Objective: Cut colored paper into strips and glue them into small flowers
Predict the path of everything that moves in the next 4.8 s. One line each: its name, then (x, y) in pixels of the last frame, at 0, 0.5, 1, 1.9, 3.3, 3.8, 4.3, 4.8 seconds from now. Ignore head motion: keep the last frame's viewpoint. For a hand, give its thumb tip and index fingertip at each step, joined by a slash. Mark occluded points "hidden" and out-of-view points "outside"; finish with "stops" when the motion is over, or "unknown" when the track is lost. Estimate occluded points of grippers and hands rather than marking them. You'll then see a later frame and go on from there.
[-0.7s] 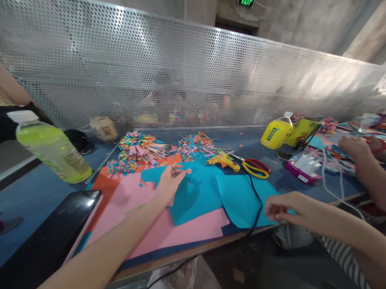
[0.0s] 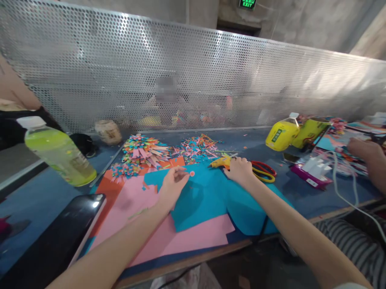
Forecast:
small pink paper flower: (192, 174) (195, 177) (196, 179) (197, 177) (197, 179) (198, 179) stops
left hand: (191, 174)/(186, 171) (194, 177)/(191, 172) (198, 181)/(192, 173) (195, 180)/(191, 171) (197, 181)/(193, 170) stops
right hand: (223, 168)/(233, 162) (197, 176)/(200, 182) (198, 177)/(200, 184) (199, 176)/(202, 183) (200, 179)/(202, 184) (201, 180)/(204, 185) stops

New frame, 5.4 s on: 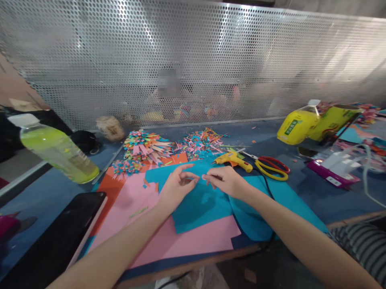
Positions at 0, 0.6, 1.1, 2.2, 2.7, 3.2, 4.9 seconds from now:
left hand: (199, 180)/(195, 166) (201, 181)/(196, 168) (201, 181)/(196, 165) (165, 155)/(163, 147) (156, 190)/(160, 184) (165, 188)/(167, 179) unknown
right hand: (205, 177)/(210, 186) (203, 179)/(207, 187) (203, 179)/(208, 187) (205, 182)/(212, 192) (208, 187)/(210, 189) (209, 185)/(209, 186) (271, 163)/(275, 157)

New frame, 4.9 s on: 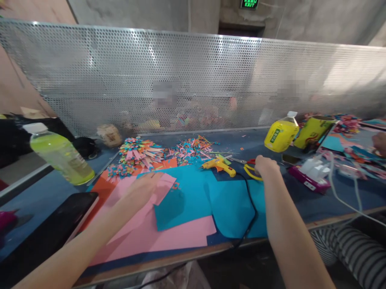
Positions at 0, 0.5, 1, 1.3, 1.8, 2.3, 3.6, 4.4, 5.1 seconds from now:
yellow and red scissors: (250, 167) (245, 148) (209, 179) (208, 182) (207, 183) hidden (208, 184) stops
wide orange paper strip: hidden (176, 159) (160, 158) (159, 158) (161, 160) (162, 161) (163, 162) (170, 160) (168, 160)
right hand: (254, 169)/(259, 163) (237, 150)/(246, 151) (200, 180)/(209, 179) (200, 184)/(207, 182) (198, 186)/(208, 185) unknown

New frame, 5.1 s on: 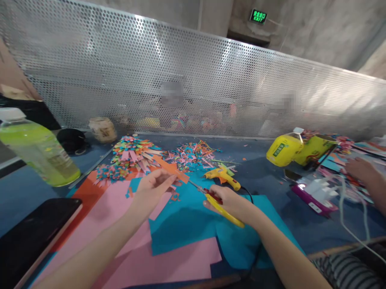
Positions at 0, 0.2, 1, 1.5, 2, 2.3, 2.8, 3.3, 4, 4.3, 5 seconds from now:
wide orange paper strip: (172, 169) (172, 170) (173, 171) (175, 173) (176, 175) (178, 177) (178, 177) (178, 179) (183, 183) stops
left hand: (178, 176)/(176, 179) (178, 175)/(176, 179) (181, 177)/(178, 180) (178, 175)/(178, 178) (178, 177)/(178, 181) (181, 179)/(180, 183) (175, 174)/(173, 180) (176, 176)/(176, 183) (182, 181)/(182, 187) (183, 182)/(183, 188) (187, 186)/(186, 193)

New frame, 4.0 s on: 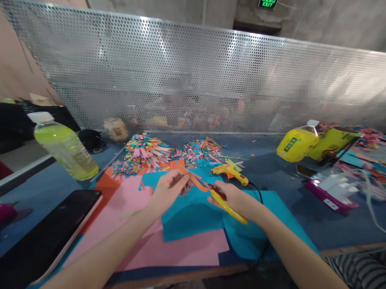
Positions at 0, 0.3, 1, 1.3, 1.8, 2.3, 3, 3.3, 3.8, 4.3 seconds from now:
yellow and red scissors: (217, 195) (217, 195) (215, 194) (215, 194) (222, 182) (221, 192) stops
wide orange paper strip: (191, 177) (191, 177) (192, 178) (192, 181) (186, 171) (175, 162) stops
left hand: (190, 175)/(190, 181) (190, 176)/(191, 182) (194, 179)/(194, 186) (196, 181)/(196, 188) (186, 172)/(184, 174) (177, 164)/(173, 163) stops
right hand: (208, 199)/(219, 197) (208, 199)/(219, 197) (208, 198)/(218, 196) (207, 198)/(218, 196) (213, 185)/(222, 187) (210, 193)/(219, 193) (210, 195)/(217, 195) (211, 196)/(220, 197) stops

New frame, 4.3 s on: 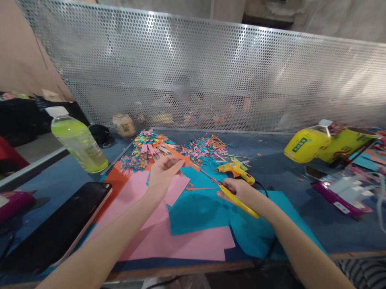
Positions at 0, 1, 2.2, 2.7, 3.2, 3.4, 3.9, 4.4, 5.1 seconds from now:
wide orange paper strip: (182, 157) (185, 161) (189, 164) (192, 166) (193, 167) (194, 167) (195, 169) stops
left hand: (185, 161)/(183, 160) (188, 162)/(187, 165) (190, 165)/(190, 167) (193, 167)/(193, 170) (196, 170)/(195, 173) (196, 170)/(195, 174) (198, 172)/(197, 176) (193, 167)/(193, 170) (195, 169)/(195, 173)

